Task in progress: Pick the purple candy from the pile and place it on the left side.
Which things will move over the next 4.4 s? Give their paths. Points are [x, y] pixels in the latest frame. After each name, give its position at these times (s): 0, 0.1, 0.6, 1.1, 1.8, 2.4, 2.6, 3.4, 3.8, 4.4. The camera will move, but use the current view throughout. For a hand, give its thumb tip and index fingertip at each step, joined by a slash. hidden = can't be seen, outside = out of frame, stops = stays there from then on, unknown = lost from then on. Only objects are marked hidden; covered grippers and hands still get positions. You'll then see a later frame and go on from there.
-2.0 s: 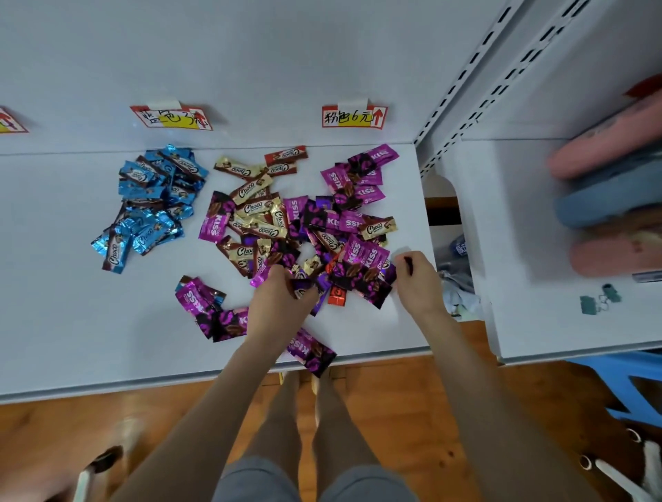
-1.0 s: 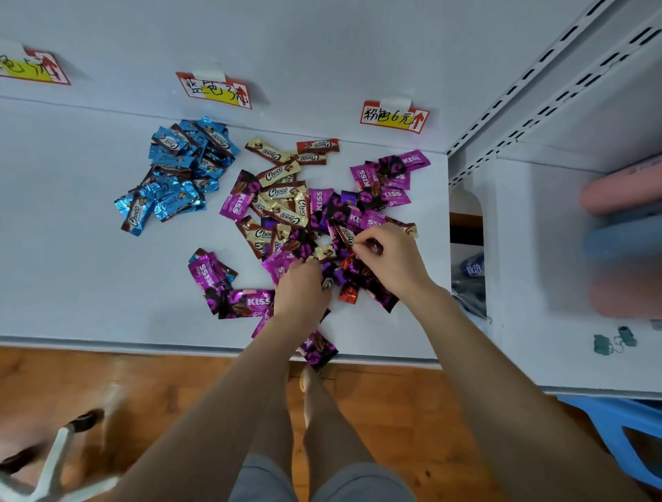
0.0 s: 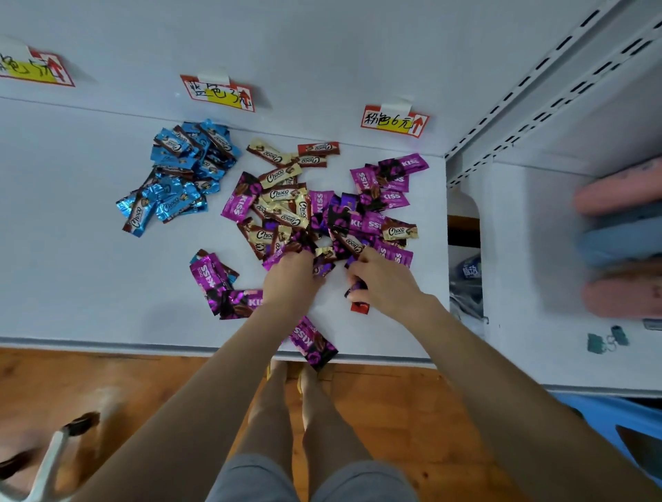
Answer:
bunch of purple Choco candies: [321, 267] [323, 268] [299, 234] [284, 218] [355, 185] [309, 161] [300, 165] [334, 182] [342, 183] [359, 200]
bunch of purple Choco candies: [356, 285] [358, 287] [364, 293] [353, 256] [407, 310] [373, 301] [371, 301] [364, 295] [369, 292] [417, 295]
left hand: [319, 269]/[307, 267] [321, 271]/[308, 261] [314, 243]/[299, 248] [296, 227]/[287, 228] [359, 203]/[339, 194] [320, 177]/[316, 172] [309, 180]/[308, 175] [338, 197]/[322, 193] [343, 199]/[326, 192] [356, 210]/[352, 191]
right hand: [346, 292]/[350, 276] [351, 297]/[353, 279] [363, 301]/[358, 281] [343, 256]/[369, 250] [397, 292]/[393, 310] [363, 296]/[379, 299] [366, 303]/[375, 299] [350, 290]/[372, 293] [351, 297]/[367, 296] [401, 295]/[398, 299]

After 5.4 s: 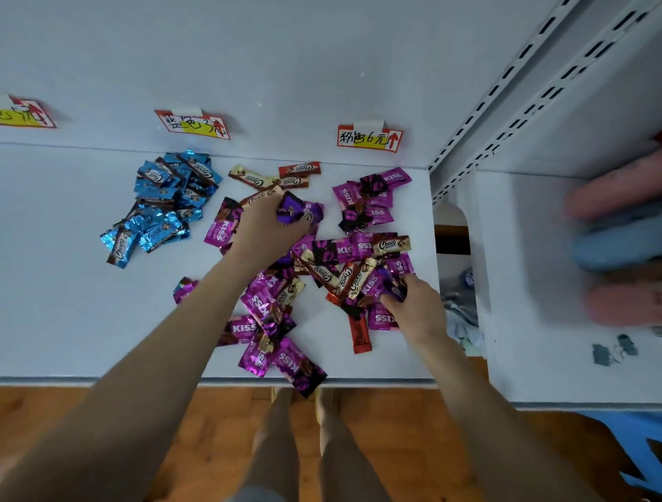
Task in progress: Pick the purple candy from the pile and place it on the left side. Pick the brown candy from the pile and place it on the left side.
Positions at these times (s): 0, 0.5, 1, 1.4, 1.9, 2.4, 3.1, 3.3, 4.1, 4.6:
bunch of purple Choco candies: [293, 209] [270, 273] [150, 313] outside outside outside outside outside outside outside
bunch of purple Choco candies: [394, 287] [400, 288] [331, 229] outside outside outside outside outside outside outside
left hand: [310, 218]/[297, 226] [291, 272]/[280, 281] [175, 300]/[163, 319] outside outside outside outside outside outside [63, 321]/[84, 302]
right hand: [381, 289]/[395, 284] [387, 292]/[397, 293] [314, 239]/[320, 252] outside outside outside outside outside outside [170, 378]/[187, 361]

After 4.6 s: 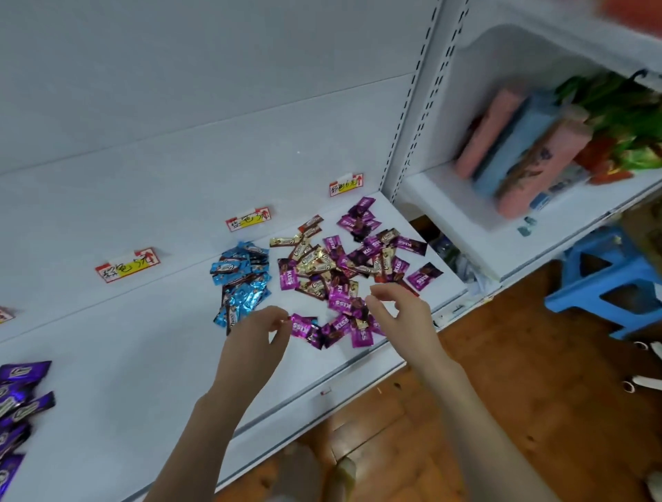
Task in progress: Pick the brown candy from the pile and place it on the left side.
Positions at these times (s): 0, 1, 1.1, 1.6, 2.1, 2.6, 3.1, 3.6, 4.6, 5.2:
purple Choco candy: hidden hidden hidden [316, 276] [320, 273] [324, 270] [328, 267] [330, 255] [330, 304] [204, 379]
purple Choco candy: hidden hidden hidden hidden hidden [361, 237] [360, 239] [376, 217] [378, 254] [229, 306]
left hand: [287, 316]/[285, 309] [326, 316]/[322, 318] [326, 326]/[321, 326] [322, 290]/[317, 294] [321, 276]/[309, 280] [320, 257]/[317, 256] [334, 268]/[320, 276] [329, 257]/[326, 256] [326, 305]/[319, 306] [215, 378]/[186, 376]
right hand: [367, 295]/[364, 292] [347, 261]/[342, 259] [335, 268]/[328, 266] [353, 279]/[342, 271] [362, 272]/[359, 269] [367, 248]/[369, 254] [356, 243]/[358, 235] [370, 215]/[375, 213] [365, 259]/[364, 252] [216, 318]/[216, 308]

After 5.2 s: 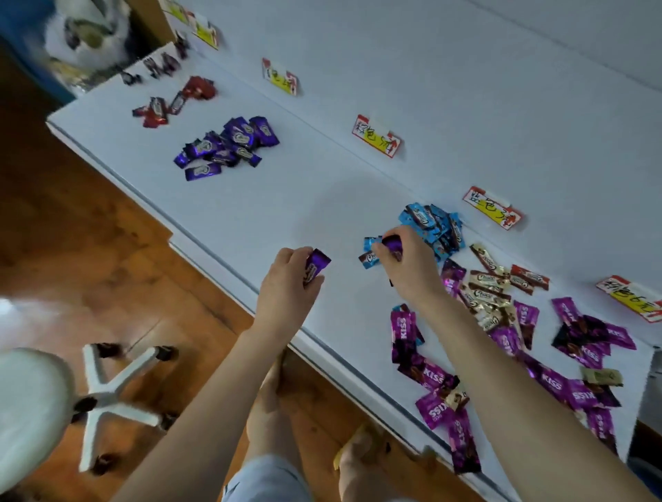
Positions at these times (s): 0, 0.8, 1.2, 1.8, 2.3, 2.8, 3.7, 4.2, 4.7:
purple Choco candy: [316, 265] [195, 134] [196, 133] hidden hidden hidden hidden hidden hidden
purple Choco candy: [392, 246] [216, 138] [218, 139] hidden hidden hidden hidden hidden hidden
pink KISS candy packet: [449, 280] [449, 280] [449, 280] [449, 280] [449, 280] [449, 280] [461, 276] [468, 292] [440, 338]
pink KISS candy packet: [403, 333] [403, 333] [403, 333] [403, 333] [407, 332] [421, 339] [476, 360] [486, 365] [486, 361]
blue Choco candy: hidden hidden hidden [413, 334] [413, 334] [409, 310] [402, 270] stops
left hand: [321, 273]/[311, 246] [200, 159]/[194, 146] [268, 191]/[272, 190] [397, 335]/[397, 332] [410, 339]/[423, 316] [422, 341]/[413, 323] [466, 297]/[447, 274] [457, 303]/[444, 287] [456, 342]/[427, 318]
right hand: [373, 240]/[381, 234] [225, 129]/[228, 127] [310, 170]/[310, 173] [496, 382]/[486, 384] [486, 399]/[477, 394] [422, 352]/[435, 344] [479, 371]/[481, 378] [493, 376]/[496, 388] [504, 317]/[518, 323]

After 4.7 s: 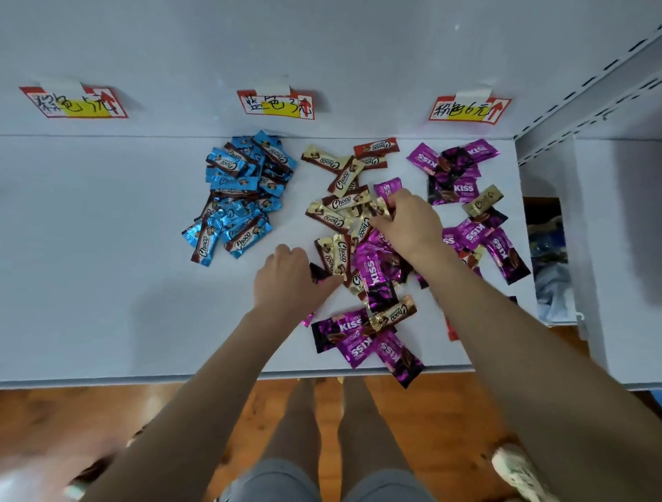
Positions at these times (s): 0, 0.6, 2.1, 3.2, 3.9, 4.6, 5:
bunch of brown and cream Choco candies: [334, 255] [328, 239] [345, 220] [331, 162] [344, 188] [333, 195] [298, 231]
bunch of brown and cream Choco candies: [346, 177] [348, 183] [379, 162] [358, 172] [363, 167] [368, 158] [365, 157]
red Choco candy: [375, 148] [375, 148] [375, 148] [375, 148] [375, 148] [375, 148] [363, 159]
pink KISS candy packet: [313, 290] hidden hidden [298, 301] stops
left hand: [340, 273]/[300, 271] [334, 241]/[323, 228] [353, 220]/[339, 221] [318, 165]/[323, 146] [347, 194]/[332, 198] [336, 201]/[330, 201] [307, 228]/[307, 226]
right hand: [372, 211]/[389, 206] [351, 187]/[346, 166] [366, 164]/[374, 165] [368, 169]/[366, 159] [368, 175]/[376, 161] [374, 159]/[379, 146] [366, 159]/[378, 148]

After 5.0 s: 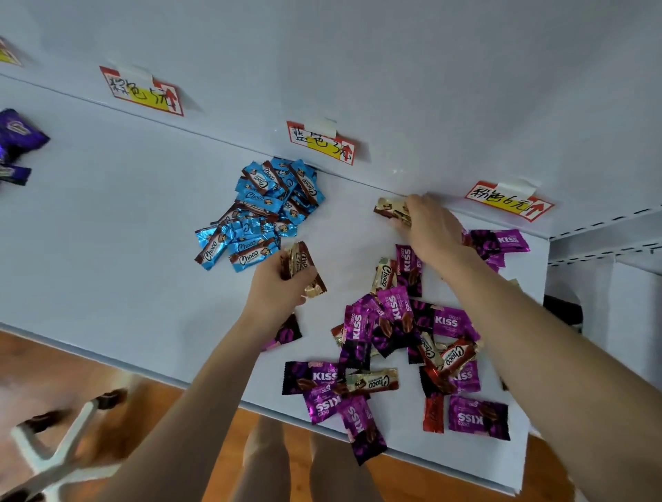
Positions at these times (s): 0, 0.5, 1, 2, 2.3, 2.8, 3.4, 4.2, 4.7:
bunch of brown and cream Choco candies: [302, 266] [209, 291] outside outside outside outside [91, 216] [99, 213] [98, 221]
bunch of brown and cream Choco candies: [394, 210] [367, 207] [74, 274] outside outside outside [151, 192] [151, 177] [151, 177]
red Choco candy: [385, 214] [363, 226] [92, 294] outside outside outside outside hidden hidden
left hand: [312, 266]/[312, 264] [232, 281]/[226, 280] outside outside outside outside [115, 230]/[104, 222] [110, 220]/[123, 211] [173, 340]/[194, 332]
right hand: [394, 214]/[408, 207] [363, 213]/[367, 214] [74, 285]/[86, 282] outside outside outside [141, 198]/[162, 204] [158, 198]/[176, 192] [254, 405]/[265, 393]

